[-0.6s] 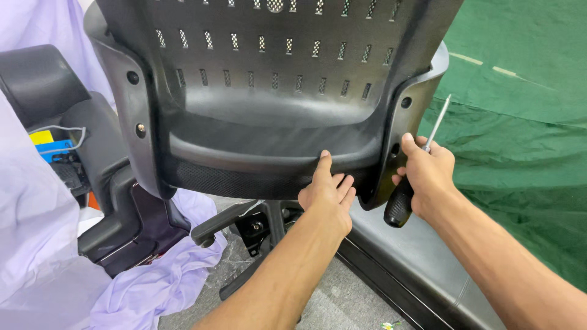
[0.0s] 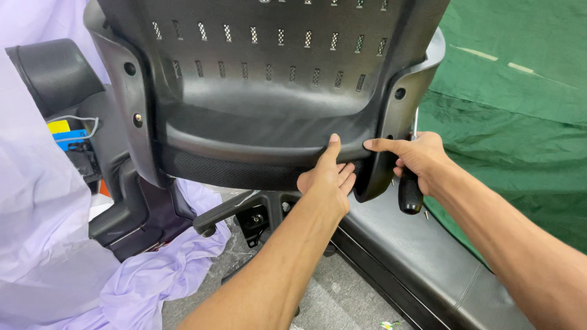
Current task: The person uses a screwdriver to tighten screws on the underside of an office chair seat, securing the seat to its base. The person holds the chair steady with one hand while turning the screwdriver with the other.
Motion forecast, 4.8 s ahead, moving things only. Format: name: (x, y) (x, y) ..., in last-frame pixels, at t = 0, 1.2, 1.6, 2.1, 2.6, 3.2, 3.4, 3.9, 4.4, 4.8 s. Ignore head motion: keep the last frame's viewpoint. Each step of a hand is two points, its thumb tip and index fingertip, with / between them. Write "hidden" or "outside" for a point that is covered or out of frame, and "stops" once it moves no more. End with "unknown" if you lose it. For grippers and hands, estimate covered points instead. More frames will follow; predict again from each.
black-handled screwdriver: (412, 174) (398, 185) (414, 194) (403, 231) (399, 229) (393, 220) (396, 219) (396, 211) (413, 211) (407, 214)
black office chair: (261, 119) (257, 118) (262, 111) (256, 104) (254, 109) (251, 108) (252, 109) (253, 108) (254, 110) (254, 115)
left hand: (334, 138)/(336, 163) (325, 137)/(327, 154) (334, 140)/(335, 170) (366, 145)/(366, 153) (380, 157)/(381, 158) (379, 152)/(377, 151) (377, 152)/(375, 151) (379, 147)/(372, 143) (390, 129)/(369, 123) (387, 132)/(374, 135)
right hand: (369, 143)/(393, 148) (361, 153)/(378, 151) (375, 157)/(392, 157) (398, 180)/(389, 190) (396, 171)/(378, 184) (397, 172)/(384, 183) (401, 171)/(389, 175) (401, 164)/(379, 174) (410, 166)/(390, 169) (403, 169)/(380, 176)

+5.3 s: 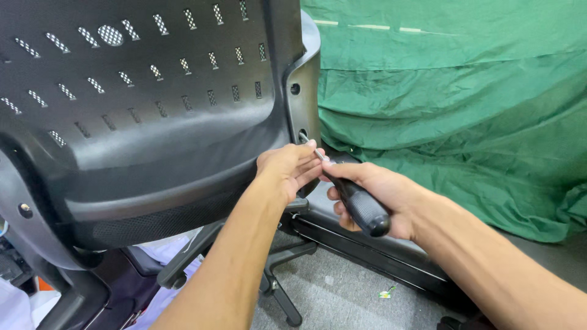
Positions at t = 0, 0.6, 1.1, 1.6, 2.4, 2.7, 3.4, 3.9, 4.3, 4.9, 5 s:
black-handled screwdriver: (349, 192) (340, 173) (340, 178) (343, 169) (347, 176) (332, 163) (342, 175) (337, 168) (347, 183) (357, 206) (357, 208)
black office chair: (160, 151) (166, 148) (162, 149) (163, 147) (159, 150) (162, 146) (161, 145) (160, 149) (161, 146) (178, 144) (179, 144)
left hand: (313, 146)/(313, 149) (299, 143)/(302, 158) (311, 153)/(303, 171) (307, 148)/(303, 169) (306, 152)/(302, 171) (305, 150)/(299, 172) (306, 152)/(302, 168) (308, 156)/(301, 177) (297, 171)/(293, 181) (289, 176)/(280, 190) (286, 172)/(277, 184)
right hand: (323, 168)/(322, 185) (339, 154)/(325, 158) (334, 154)/(317, 163) (339, 147)/(319, 152) (327, 156)/(323, 175) (325, 171)/(347, 196) (342, 157)/(326, 163) (340, 175)/(346, 179) (339, 192)/(340, 194) (341, 195)/(334, 205) (340, 192)/(335, 207)

